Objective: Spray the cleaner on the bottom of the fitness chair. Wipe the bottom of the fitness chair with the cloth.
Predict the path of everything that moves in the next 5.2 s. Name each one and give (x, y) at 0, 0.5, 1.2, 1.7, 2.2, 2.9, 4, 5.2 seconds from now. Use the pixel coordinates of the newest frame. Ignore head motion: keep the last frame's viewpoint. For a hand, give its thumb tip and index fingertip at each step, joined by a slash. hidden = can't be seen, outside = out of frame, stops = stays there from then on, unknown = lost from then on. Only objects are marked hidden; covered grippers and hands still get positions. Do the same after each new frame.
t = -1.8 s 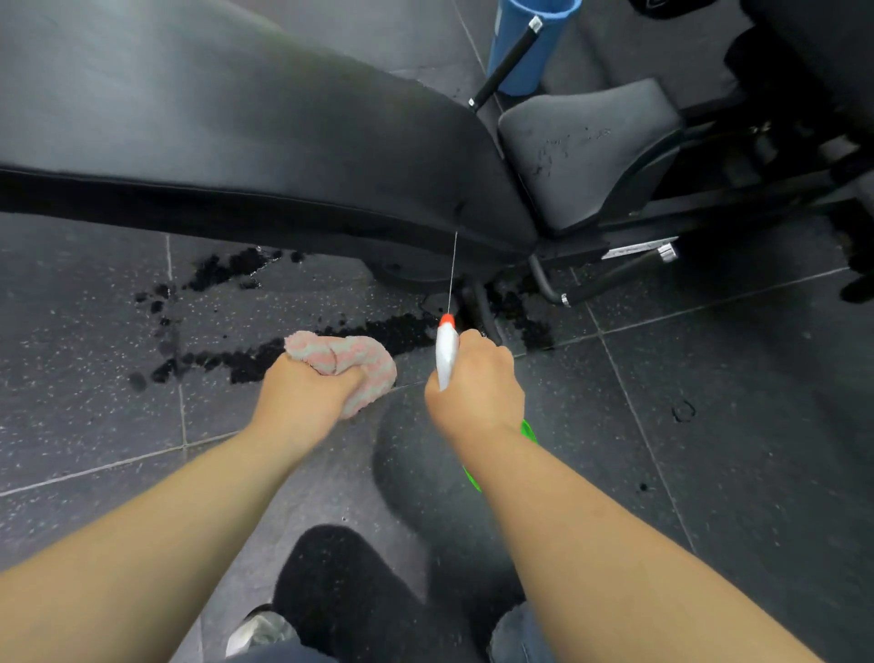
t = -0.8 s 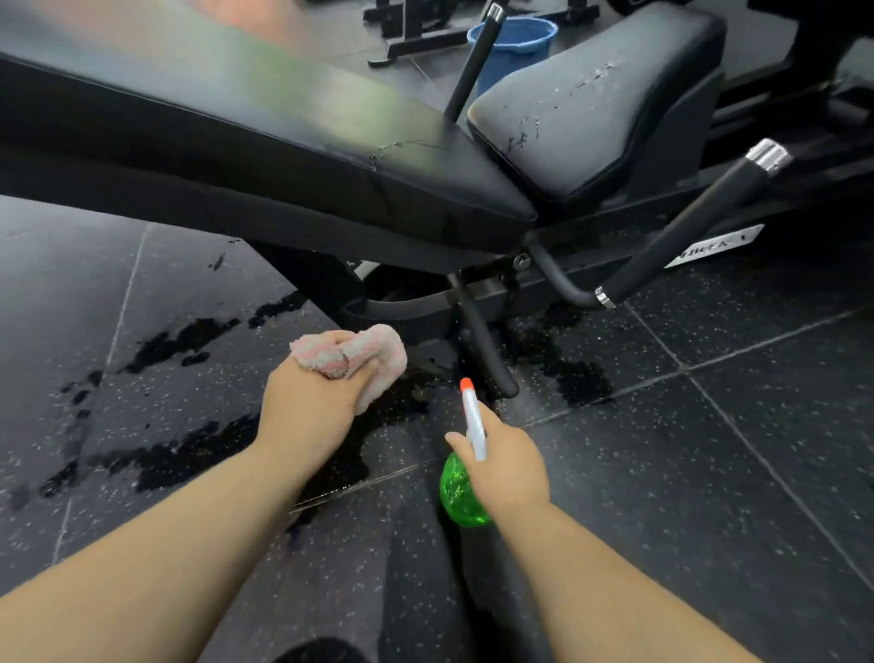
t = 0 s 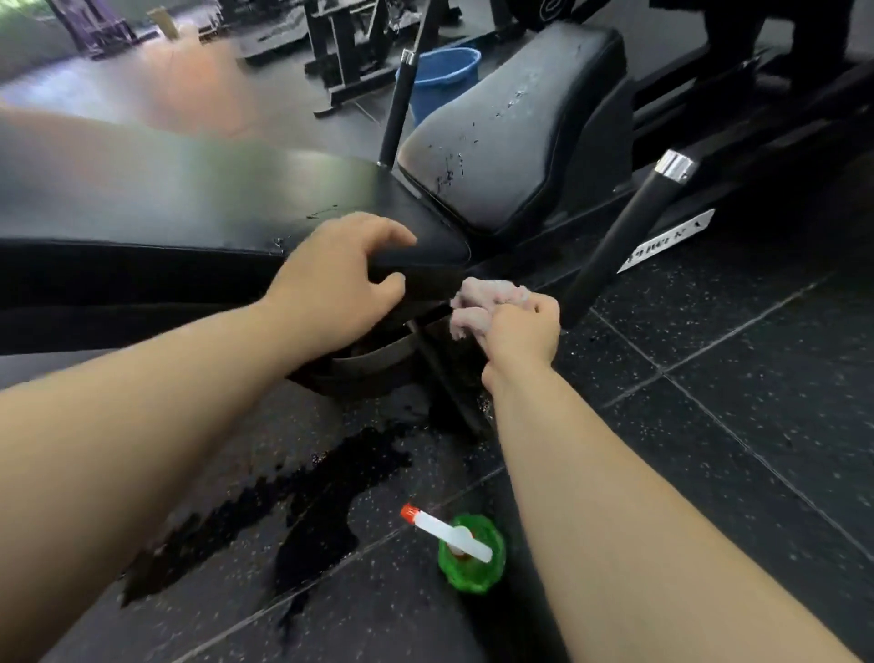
pink and grey striped cloth: (485, 306) (471, 260) (476, 267) (487, 268) (472, 293) (421, 290) (289, 307) hidden
left hand: (400, 274)/(414, 240) (407, 239)/(387, 231) (400, 241)/(384, 232) (410, 244)/(400, 219) (407, 251)/(386, 233) (307, 216)/(296, 214) (308, 218)/(302, 208) (314, 217)/(302, 225)
right hand: (490, 314)/(496, 305) (471, 242)/(455, 245) (468, 274)/(461, 256) (489, 260)/(477, 260) (472, 315)/(464, 299) (380, 281)/(389, 286) (271, 328)/(265, 305) unknown

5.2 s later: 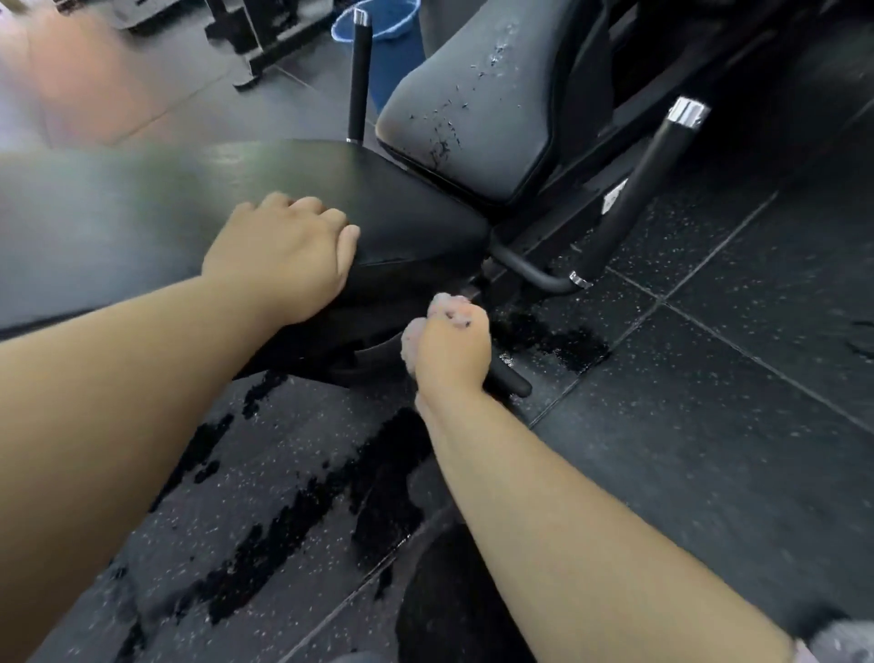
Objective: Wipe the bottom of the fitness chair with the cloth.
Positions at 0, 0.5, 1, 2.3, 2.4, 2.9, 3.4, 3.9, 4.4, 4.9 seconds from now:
pink and grey striped cloth: hidden hidden hidden (442, 282) (431, 285) (367, 300) (412, 273) (447, 277) (414, 275) (435, 280)
left hand: (357, 223)/(333, 232) (355, 224)/(327, 234) (355, 225)/(329, 229) (414, 319)/(415, 305) (438, 316)/(442, 314) (353, 306)/(362, 302) (405, 282)/(403, 276) (440, 290)/(437, 292) (415, 283)/(410, 281) (438, 280)/(428, 282)

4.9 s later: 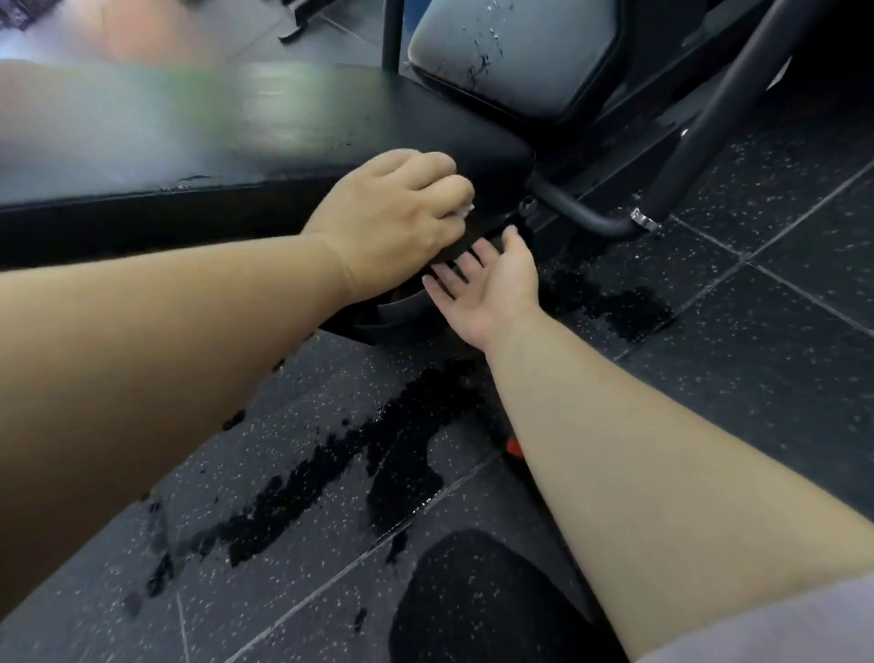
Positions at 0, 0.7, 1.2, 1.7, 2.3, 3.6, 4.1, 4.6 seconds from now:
pink and grey striped cloth: (460, 209) (484, 203) (443, 207) (393, 229) (366, 211) (314, 247) (354, 266) (407, 336)
left hand: (462, 206)/(453, 215) (459, 237)/(475, 236) (420, 257)/(430, 239) (347, 240)/(374, 230) (201, 306)/(233, 139) (209, 283)/(226, 135) (346, 282)/(359, 280) (365, 319)/(395, 308)
right hand: (507, 227)/(458, 229) (529, 243)/(471, 251) (503, 254)/(459, 270) (429, 251)/(404, 276) (367, 215)/(375, 196) (303, 244)/(294, 256) (361, 256)/(344, 255) (393, 325)/(382, 332)

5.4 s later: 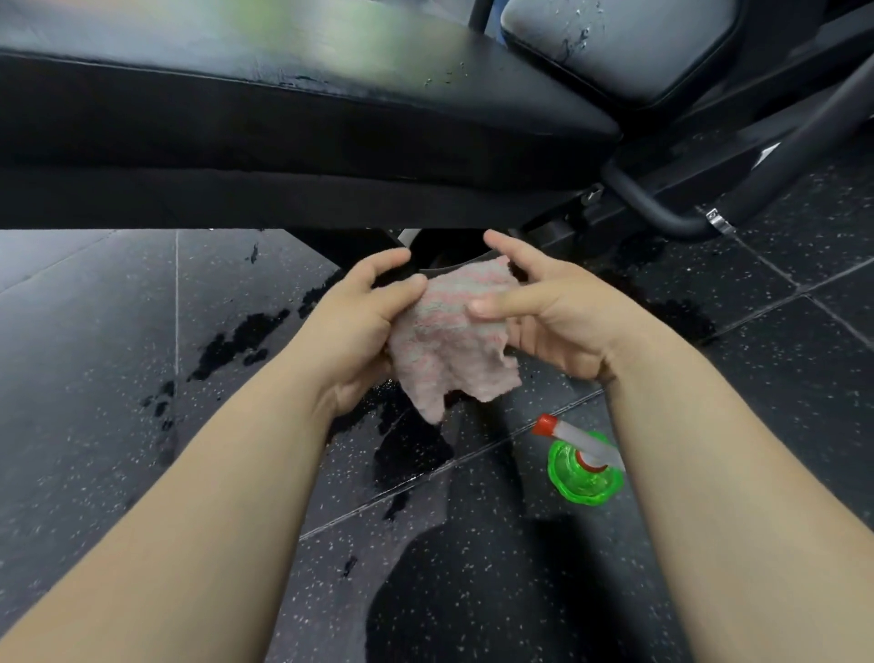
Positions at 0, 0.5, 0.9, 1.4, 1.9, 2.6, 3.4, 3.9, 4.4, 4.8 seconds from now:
pink and grey striped cloth: (453, 335) (442, 335) (489, 333) (490, 265) (491, 193) (447, 150) (167, 155) (167, 150) (225, 105) (176, 184)
left hand: (432, 281)/(418, 254) (437, 283)/(446, 280) (467, 285)/(466, 311) (448, 288)/(470, 266) (360, 26)/outside (202, 179)/(211, 6) (195, 160)/outside (62, 190)/outside (11, 195)/outside (166, 184)/(217, 118)
right hand: (468, 312)/(470, 250) (462, 335)/(457, 329) (546, 310)/(499, 292) (516, 280)/(499, 242) (472, 202)/(487, 168) (440, 173)/(448, 156) (172, 211)/(146, 156) (162, 195)/(138, 133) (213, 176)/(197, 103) (223, 162)/(176, 119)

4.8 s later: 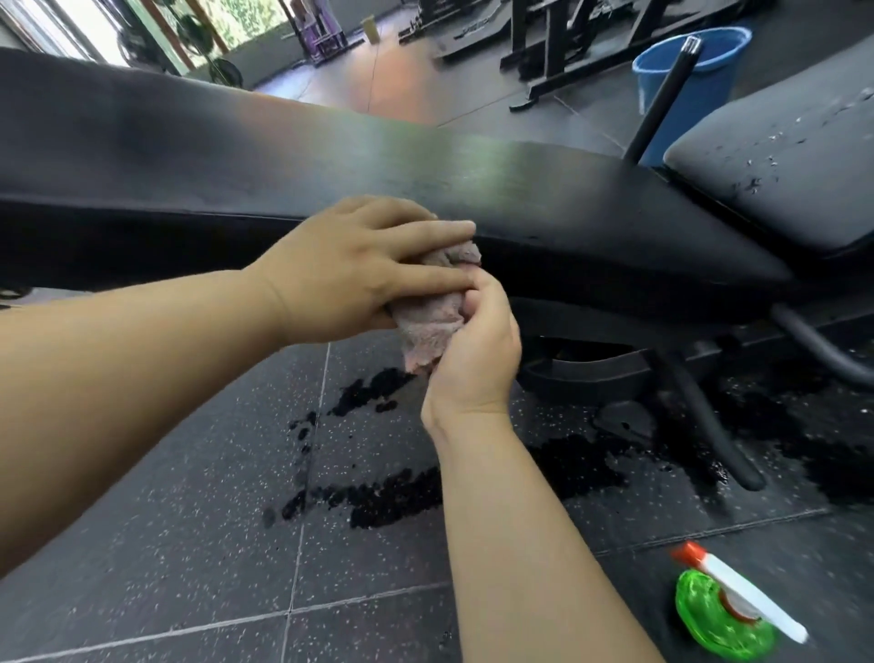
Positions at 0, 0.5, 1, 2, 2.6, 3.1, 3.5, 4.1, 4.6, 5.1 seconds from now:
pink and grey striped cloth: (434, 303) (451, 313) (480, 310) (239, 280) (53, 225) (162, 236) (286, 255) (223, 234) (291, 275) (78, 283)
left hand: (427, 303)/(473, 265) (463, 274)/(467, 277) (498, 264)/(487, 273) (219, 240)/(281, 249) (83, 274)/outside (153, 286)/(91, 217) (267, 280)/(253, 231) (203, 248)/(210, 235) (280, 287)/(256, 261) (102, 277)/(100, 276)
right hand: (468, 293)/(445, 262) (533, 297)/(485, 286) (506, 305)/(446, 280) (419, 305)/(399, 323) (197, 152)/(201, 154) (253, 150)/(231, 164) (293, 118)/(269, 170) (313, 94)/(297, 156) (294, 111)/(293, 178) (222, 147)/(249, 161)

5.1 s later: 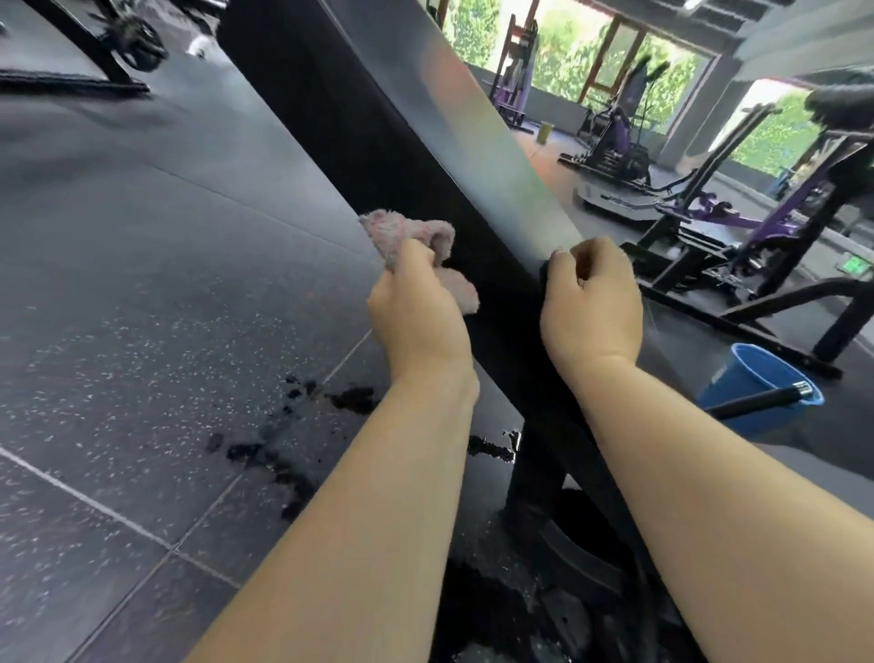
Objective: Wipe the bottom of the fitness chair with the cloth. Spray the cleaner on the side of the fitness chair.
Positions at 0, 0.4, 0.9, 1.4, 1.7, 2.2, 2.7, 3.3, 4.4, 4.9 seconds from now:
green spray bottle: hidden hidden hidden hidden hidden hidden outside outside (237, 202) (418, 463)
pink and grey striped cloth: (418, 253) (424, 255) (371, 199) (383, 209) (499, 325) (507, 313) (593, 540) (563, 614) (195, 123) (349, 259)
left hand: (429, 258)/(444, 267) (435, 270)/(450, 270) (376, 216)/(378, 190) (393, 240)/(381, 196) (505, 349)/(507, 328) (516, 323)/(522, 300) (581, 549)/(603, 525) (547, 622)/(575, 625) (228, 132)/(228, 152) (342, 272)/(359, 261)
right hand: (565, 244)/(566, 263) (563, 250)/(563, 264) (561, 255)/(561, 269) (563, 254)/(563, 267) (561, 253)/(563, 273) (564, 262)/(560, 266) (691, 638)/(650, 592) outside (215, 60)/(227, 53) (408, 333)/(422, 324)

